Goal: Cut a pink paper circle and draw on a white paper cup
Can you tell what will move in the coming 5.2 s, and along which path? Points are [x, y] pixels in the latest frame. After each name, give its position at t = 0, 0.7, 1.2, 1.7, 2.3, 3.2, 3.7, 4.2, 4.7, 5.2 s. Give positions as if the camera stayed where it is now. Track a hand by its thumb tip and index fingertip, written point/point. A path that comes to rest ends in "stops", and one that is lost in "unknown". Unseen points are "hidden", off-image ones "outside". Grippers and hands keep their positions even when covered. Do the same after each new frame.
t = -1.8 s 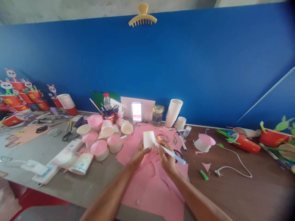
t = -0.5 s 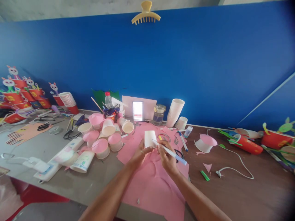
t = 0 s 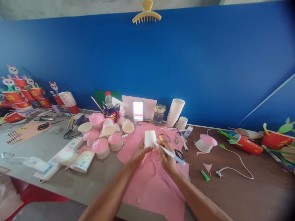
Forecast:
right hand: [159, 146]/[157, 145] [158, 146]/[157, 144] [161, 145]/[159, 144] [158, 145]/[157, 143] [158, 146]/[156, 145] [160, 144]/[159, 143] [162, 142]/[160, 141] [161, 143]/[159, 142] [159, 145]/[157, 145] [163, 142]/[160, 141]

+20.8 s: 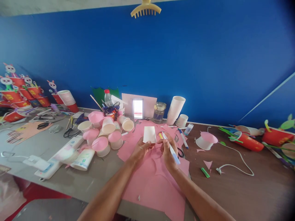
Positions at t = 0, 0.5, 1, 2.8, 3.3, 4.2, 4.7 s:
white paper cup: [150, 134] [150, 135] [153, 134] [152, 139] [157, 138] [145, 135] [159, 141]
white marker with blue cap: [171, 148] [165, 149] [166, 146] [167, 146] [171, 143] [168, 148] [167, 147]
left hand: [151, 141]/[152, 137] [154, 143]/[151, 136] [150, 140]/[150, 133] [155, 148]/[146, 133] [159, 152]/[148, 133] [148, 140]/[142, 132] [153, 145]/[151, 136]
right hand: [164, 140]/[161, 137] [159, 144]/[160, 136] [159, 142]/[161, 134] [160, 144]/[163, 133] [163, 139]/[163, 133] [162, 141]/[164, 134] [158, 144]/[163, 134]

